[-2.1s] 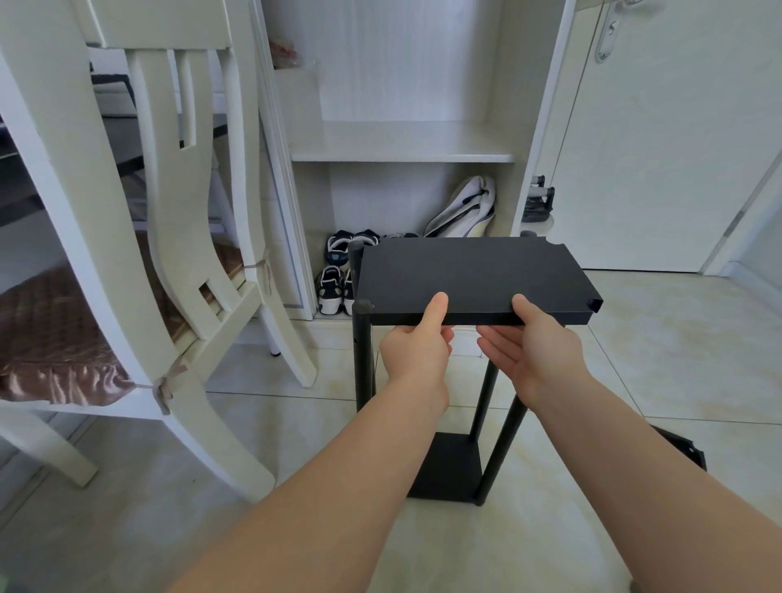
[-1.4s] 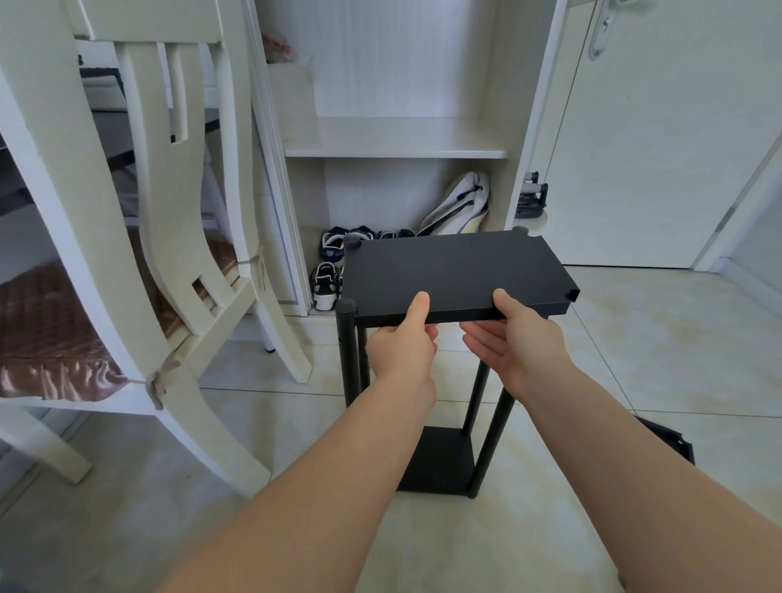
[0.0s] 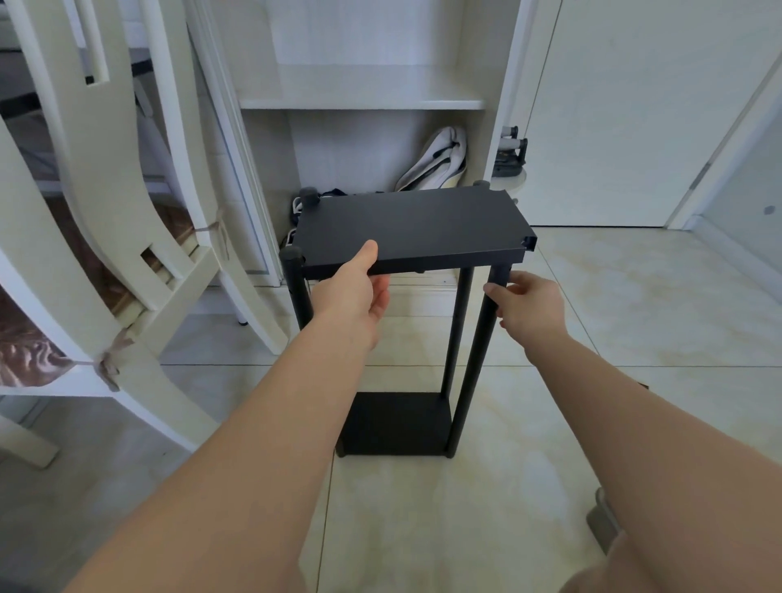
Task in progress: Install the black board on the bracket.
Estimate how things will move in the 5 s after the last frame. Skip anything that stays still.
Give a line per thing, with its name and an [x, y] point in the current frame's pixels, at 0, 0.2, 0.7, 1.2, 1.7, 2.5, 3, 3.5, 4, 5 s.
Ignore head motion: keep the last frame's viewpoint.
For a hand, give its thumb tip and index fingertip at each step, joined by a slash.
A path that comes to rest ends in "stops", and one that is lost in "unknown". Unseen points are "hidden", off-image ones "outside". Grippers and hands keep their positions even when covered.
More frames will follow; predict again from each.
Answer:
black shelf board: [411, 229] [416, 229] [420, 225] [402, 220] [396, 238] [396, 250] [395, 253] [394, 260] [391, 274] [390, 330]
black four-pole bracket frame: [397, 355] [400, 357] [399, 360] [400, 359] [399, 361] [396, 359] [392, 356] [393, 360] [381, 356] [381, 356]
left hand: [378, 244]/[368, 265] [383, 246]/[373, 264] [385, 243]/[375, 263] [369, 237]/[359, 255] [368, 253]/[351, 270] [367, 266]/[354, 287] [369, 267]/[358, 290] [367, 278]/[356, 296] [366, 293]/[355, 311] [365, 352]/[360, 373]
right hand: [490, 281]/[495, 275] [496, 283]/[499, 278] [500, 288]/[501, 283] [519, 290]/[521, 284] [527, 292]/[528, 288] [522, 293]/[522, 290] [495, 296]/[497, 292] [483, 304]/[483, 329] [444, 297]/[443, 308] [432, 356]/[431, 357]

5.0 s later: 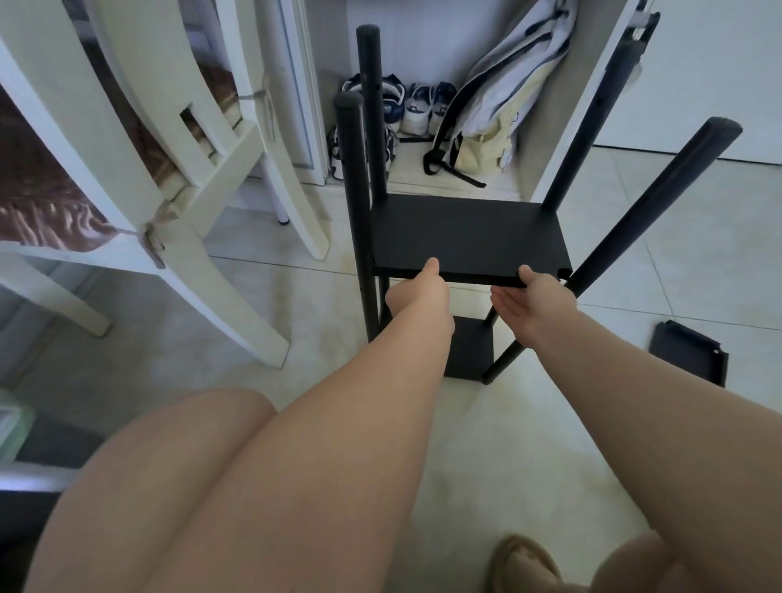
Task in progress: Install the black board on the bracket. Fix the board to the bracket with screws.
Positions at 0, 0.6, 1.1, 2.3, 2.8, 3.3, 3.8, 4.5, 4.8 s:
black shelf board: [467, 238] [462, 260] [462, 265] [466, 270] [497, 308] [514, 318] [502, 318] [499, 330] [496, 329]
black four-pole bracket frame: [458, 257] [458, 257] [464, 260] [469, 246] [520, 268] [535, 283] [522, 287] stops
left hand: [434, 260]/[426, 283] [427, 277]/[421, 304] [392, 258]/[374, 261] [445, 212]/[439, 197] [506, 262]/[502, 235] [531, 260]/[509, 273] [518, 278]/[511, 288] stops
right hand: [512, 274]/[508, 276] [503, 293]/[501, 298] [502, 295]/[502, 301] [557, 211]/[550, 155] [566, 263]/[578, 266] [589, 285]/[589, 283] [579, 299]/[584, 300] [580, 311]/[590, 319] [581, 310]/[587, 316]

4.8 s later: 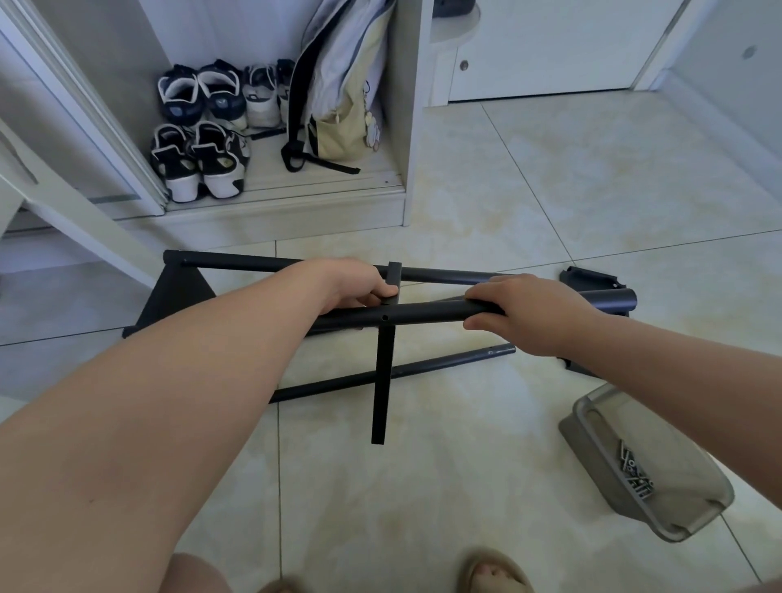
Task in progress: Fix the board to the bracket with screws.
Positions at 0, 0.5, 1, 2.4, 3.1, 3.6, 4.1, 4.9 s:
black shelf board: [386, 352] [378, 354] [379, 341] [377, 320] stops
black four-pole bracket frame: [379, 322] [372, 325] [370, 319] [360, 318] stops
left hand: [395, 292]/[391, 301] [384, 298]/[380, 313] [380, 277]/[382, 288] [381, 308]/[382, 311] [375, 308]/[373, 313] [375, 307]/[369, 316] stops
right hand: [464, 314]/[473, 317] [450, 322]/[463, 323] [441, 321]/[455, 324] [451, 342]/[457, 348] [454, 329]/[457, 333] stops

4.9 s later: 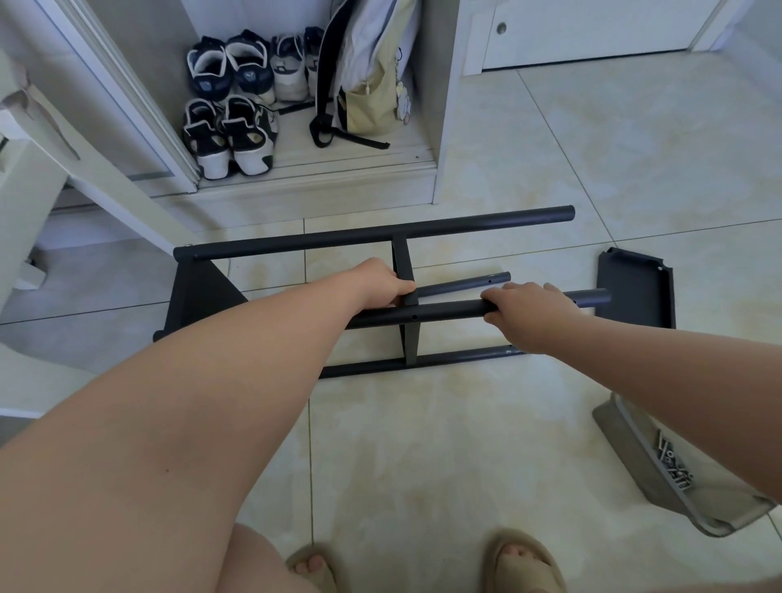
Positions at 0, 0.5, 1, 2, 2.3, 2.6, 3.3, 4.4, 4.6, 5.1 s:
black four-pole bracket frame: [389, 300] [359, 288] [359, 288] [359, 288] [359, 288] [359, 288] [359, 288] [392, 297] stops
silver screw: hidden hidden hidden hidden hidden hidden [660, 373] [420, 321] stops
left hand: [415, 284]/[402, 299] [474, 290]/[455, 245] [670, 387]/[632, 358] [636, 428]/[632, 428] [647, 429]/[645, 425] [640, 427]/[637, 424] [573, 404]/[549, 387] [394, 273]/[386, 296] [415, 284]/[408, 311] [414, 285]/[405, 313]
right hand: [489, 308]/[492, 309] [586, 316]/[586, 253] outside [671, 453]/[680, 453] [696, 467]/[677, 452] [690, 465]/[678, 449] [678, 382]/[667, 380] [432, 323]/[430, 324] [429, 320]/[429, 325] [428, 327]/[428, 331]

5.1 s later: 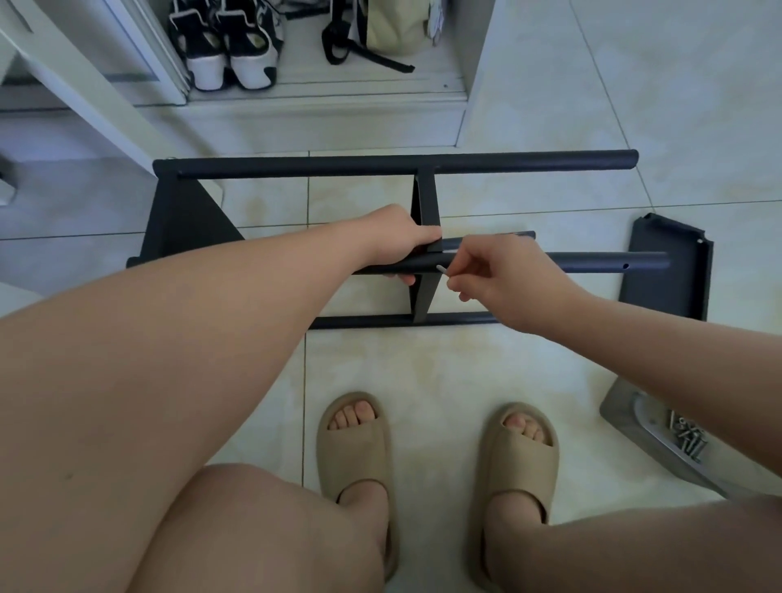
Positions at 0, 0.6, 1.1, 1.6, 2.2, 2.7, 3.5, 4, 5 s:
right hand: [454, 278]/[456, 283] [445, 271]/[446, 278] [442, 265]/[445, 276] [448, 267]/[443, 274] [448, 263]/[442, 269] [453, 265]/[444, 272] [438, 266]/[451, 257] [439, 262]/[451, 255] [446, 267]/[466, 253]

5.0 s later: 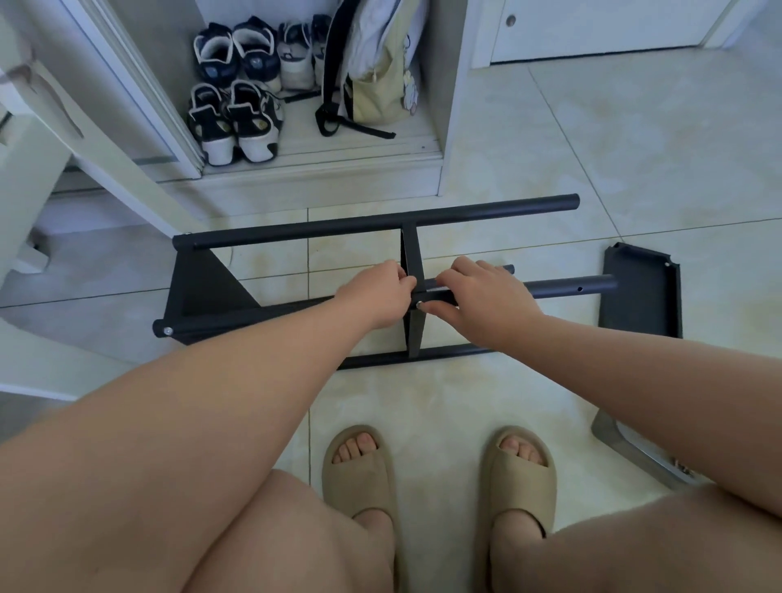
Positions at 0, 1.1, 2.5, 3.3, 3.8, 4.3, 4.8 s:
black shelf board: [414, 287] [422, 303] [422, 303] [422, 303] [414, 287] [418, 292] [439, 319]
black four-pole bracket frame: [391, 291] [383, 280] [383, 280] [383, 280] [394, 295] [397, 300] [417, 327]
silver screw: [419, 304] hidden [410, 306] [417, 306] [422, 306] [421, 312] [441, 353]
small metal nut: hidden hidden [678, 436] [469, 288] hidden hidden hidden
left hand: [410, 275]/[404, 287] [644, 402]/[623, 373] [635, 385]/[619, 393] [467, 247]/[500, 281] [413, 259]/[392, 281] [422, 263]/[410, 299] [449, 299]/[431, 337]
right hand: [424, 302]/[443, 289] [693, 445]/[689, 424] [680, 442]/[682, 437] [518, 281]/[496, 273] [421, 309]/[450, 313] [418, 307]/[453, 314] [438, 352]/[469, 340]

